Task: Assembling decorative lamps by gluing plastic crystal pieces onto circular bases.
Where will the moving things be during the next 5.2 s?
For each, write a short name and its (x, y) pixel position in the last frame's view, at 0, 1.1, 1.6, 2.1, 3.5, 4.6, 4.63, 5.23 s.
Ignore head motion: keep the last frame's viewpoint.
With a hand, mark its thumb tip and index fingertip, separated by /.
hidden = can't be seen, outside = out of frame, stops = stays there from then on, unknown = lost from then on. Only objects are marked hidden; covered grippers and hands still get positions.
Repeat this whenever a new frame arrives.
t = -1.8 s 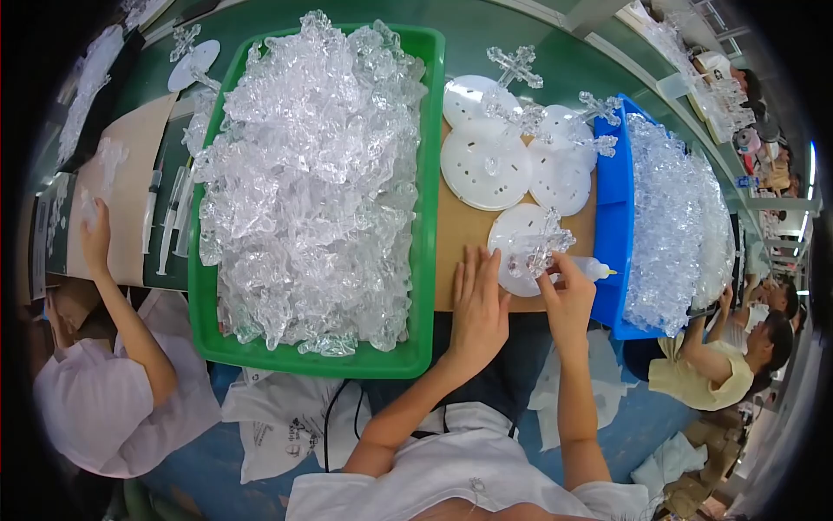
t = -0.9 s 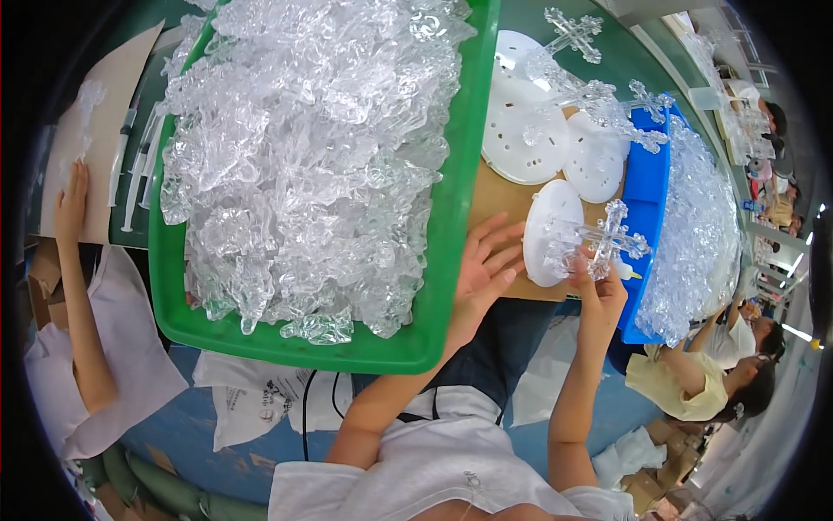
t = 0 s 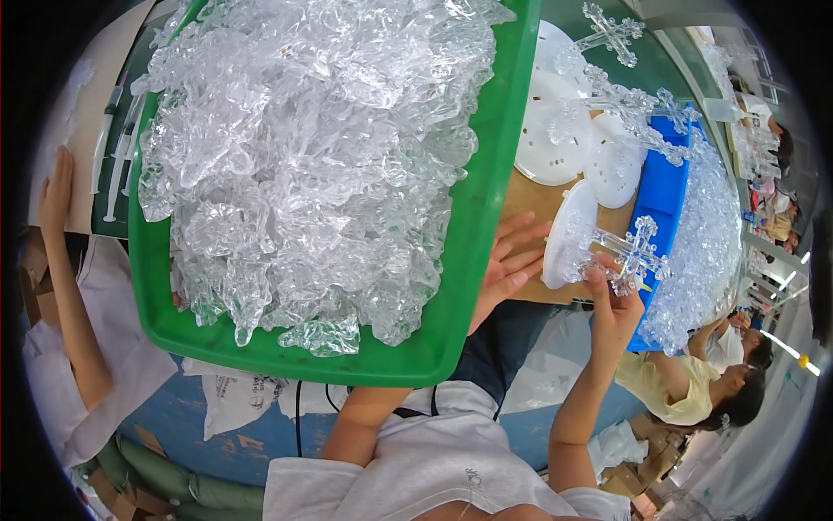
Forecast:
white round base with clear cross: (571, 234) (547, 235) (543, 236) (584, 266) (748, 136) stops
white round base with clear cross: hidden hidden hidden hidden (551, 16) (556, 60) stops
clear plastic crystal figure: hidden hidden hidden hidden hidden (399, 56) (399, 57) (525, 289)
left hand: (528, 276)/(525, 206) (505, 300)/(492, 229) (470, 294)/(493, 247) (468, 274)/(487, 240) (470, 267)/(485, 235) (488, 292)/(498, 262) (489, 294)/(499, 264) (521, 310)/(528, 280)
right hand: (593, 268)/(596, 258) (542, 272)/(555, 262) (530, 269)/(542, 263) (618, 268)/(612, 246) (604, 3)/(608, 7) (427, 84)/(383, 51) (433, 87)/(387, 53) (533, 340)/(556, 302)

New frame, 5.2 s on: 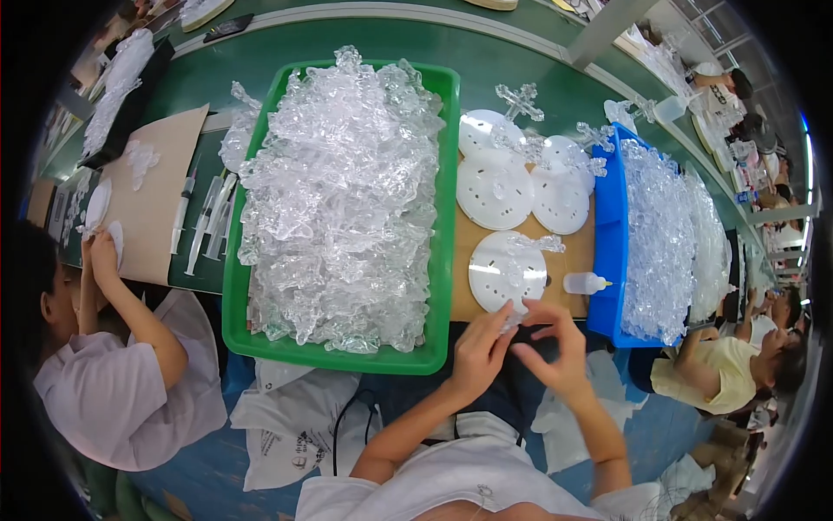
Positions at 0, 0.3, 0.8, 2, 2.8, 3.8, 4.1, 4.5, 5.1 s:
white round base with clear cross: (508, 272) (508, 273) (507, 282) (514, 279) (523, 278) (488, 274) stops
clear plastic crystal figure: (513, 317) (518, 293) (510, 287) (500, 290) (514, 294) (488, 287) stops
small bluish clear crystal piece: hidden hidden hidden hidden hidden hidden hidden (626, 294) (659, 264)
left hand: (508, 330)/(509, 306) (498, 312)/(490, 278) (496, 328)/(491, 312) (493, 329)/(494, 314) (491, 328)/(499, 310) (477, 321)/(478, 307) stops
right hand: (518, 346)/(525, 310) (512, 302)/(516, 282) (506, 298)/(517, 279) (498, 297)/(513, 289) (523, 294)/(533, 281) (641, 306)/(646, 285) (634, 307)/(634, 290) (634, 299)/(630, 287) (655, 271)/(657, 263)

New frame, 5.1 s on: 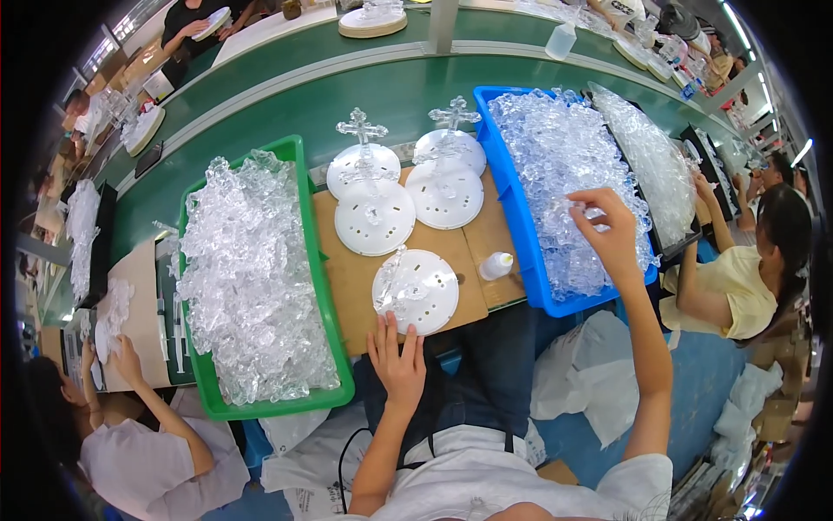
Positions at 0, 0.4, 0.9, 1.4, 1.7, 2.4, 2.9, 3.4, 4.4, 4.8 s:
white round base with clear cross: (415, 292) (420, 290) (420, 293) (419, 293) (417, 293) (412, 291) (414, 290) (413, 291) (432, 279) (433, 279)
small glue bottle with yellow nozzle: (496, 266) (496, 266) (496, 266) (496, 266) (496, 266) (481, 335) (470, 348) (467, 351) (487, 344) (483, 344)
clear plastic crystal figure: (401, 307) (401, 307) (401, 307) (401, 307) (401, 307) (399, 302) (404, 303) (403, 304) (430, 296) (431, 296)
small bluish clear crystal piece: (577, 207) (445, 305) (442, 306) (435, 308) (430, 306) (430, 306) (430, 306) (430, 306) (460, 289) (463, 288)
left hand: (418, 339)/(413, 326) (424, 339)/(419, 325) (426, 341)/(417, 327) (425, 342)/(422, 323) (422, 342)/(425, 321) (415, 339)/(415, 318) (416, 339)/(416, 317) (416, 339)/(416, 318) (441, 341)/(447, 316) (440, 345)/(445, 319)
right hand: (575, 216)/(572, 207) (454, 308)/(458, 296) (453, 307)/(455, 295) (445, 309)/(446, 299) (466, 311)/(478, 286) (469, 347)/(487, 325) (459, 359)/(472, 345) (457, 365)/(469, 350) (476, 358)/(488, 343) (471, 359)/(485, 344)

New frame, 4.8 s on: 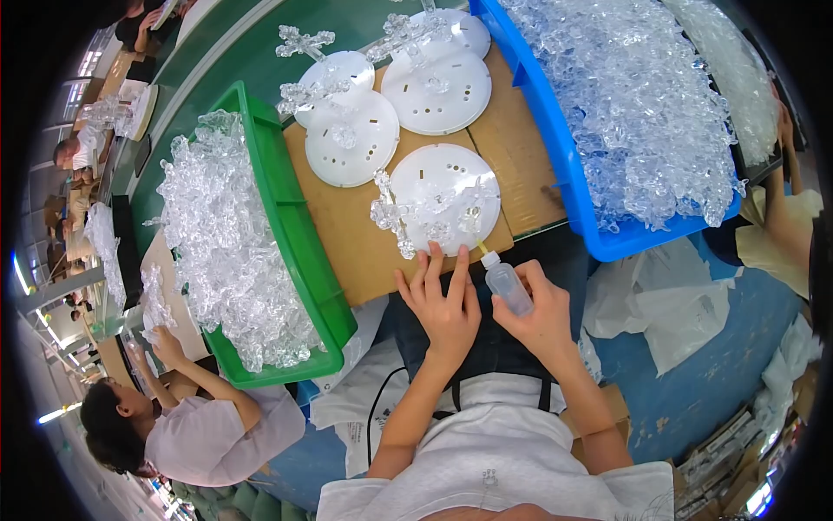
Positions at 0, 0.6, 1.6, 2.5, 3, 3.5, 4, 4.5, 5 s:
white round base with clear cross: (444, 199) (450, 196) (455, 193) (447, 195) (426, 201) (387, 217) outside (183, 60) (183, 60)
white round base with clear cross: (351, 139) (351, 139) (351, 139) (351, 139) (351, 139) (351, 139) (350, 140) (345, 192) (308, 256)
small glue bottle with yellow nozzle: (508, 285) (497, 286) (498, 287) (527, 212) (520, 199) stops
left hand: (460, 280)/(462, 249) (433, 261)/(411, 236) (438, 246)/(418, 224) (447, 244)/(425, 222) (458, 242)/(432, 219) (433, 261)/(418, 245) (419, 202)/(386, 172) (434, 243)/(405, 214) (437, 299)/(414, 255)
right hand: (497, 299)/(514, 280) (488, 302)/(503, 281) (490, 304)/(504, 284) (507, 230)/(536, 200) (524, 258)/(559, 211) (449, 220)/(439, 210) outside (234, 89)/(231, 76) (261, 196)/(247, 167)

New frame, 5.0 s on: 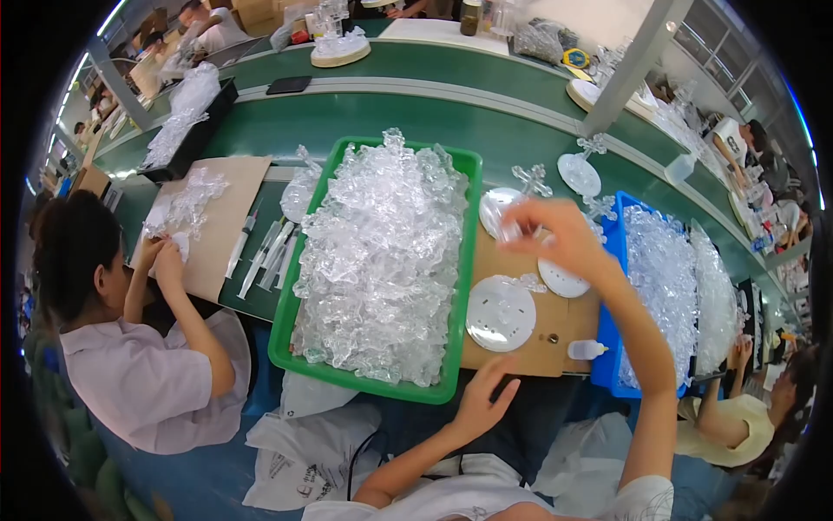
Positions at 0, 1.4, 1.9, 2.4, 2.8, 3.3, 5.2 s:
white round base with clear cross: (500, 313) (501, 324) (507, 321) (512, 320) (516, 318) (503, 321) (502, 321)
clear plastic crystal figure: (512, 234) (530, 346) (504, 328) (508, 330) (509, 325) (490, 332) (490, 332)
left hand: (515, 385)/(513, 351) (502, 385)/(509, 360) (510, 383)/(515, 360) (507, 383)/(517, 360) (509, 385)/(515, 363) (498, 378)/(498, 355) (490, 376)/(497, 348)
right hand: (501, 256)/(502, 231) (532, 339)/(529, 334) (496, 335)/(510, 328) (509, 334)/(517, 330) (497, 332)/(514, 328) (644, 322)/(649, 307) (517, 349)/(532, 345)

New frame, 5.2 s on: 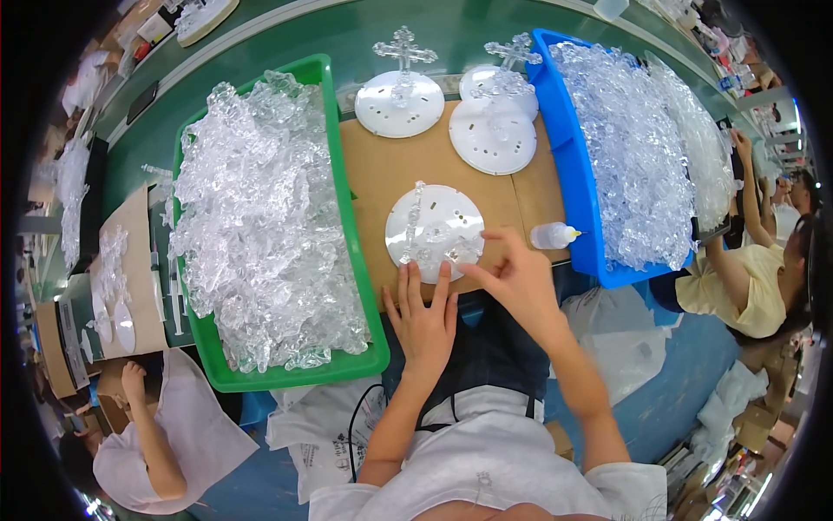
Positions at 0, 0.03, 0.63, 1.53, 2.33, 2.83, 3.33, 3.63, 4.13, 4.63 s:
white round base with clear cross: (435, 233) (434, 233) (430, 230) (427, 233) (429, 232) (458, 221) stops
small glue bottle with yellow nozzle: (552, 236) (552, 236) (544, 233) (499, 304) (492, 307) (524, 300) (510, 299) (511, 301) (521, 294) (514, 300)
clear plastic crystal figure: (423, 255) (423, 255) (423, 251) (418, 253) (416, 253) (447, 245) stops
small bluish clear crystal piece: (459, 250) (459, 250) (459, 250) (459, 250) (459, 250) (484, 230) stops
left hand: (451, 297)/(445, 264) (452, 297)/(445, 264) (441, 280)/(433, 260) (433, 276)/(426, 255) (427, 289)/(430, 263) (462, 299)/(473, 267) (461, 301)/(473, 268) (460, 301)/(472, 269) (473, 283)/(482, 241) (458, 285)/(460, 254)
right hand: (469, 259)/(486, 247) (488, 264)/(508, 250) (524, 246)/(554, 233) (482, 323)/(494, 296) (477, 324)/(488, 297) (510, 315)/(522, 289) (495, 315)/(509, 291) (495, 317)/(510, 293) (506, 314)/(523, 284) (500, 318)/(511, 288)

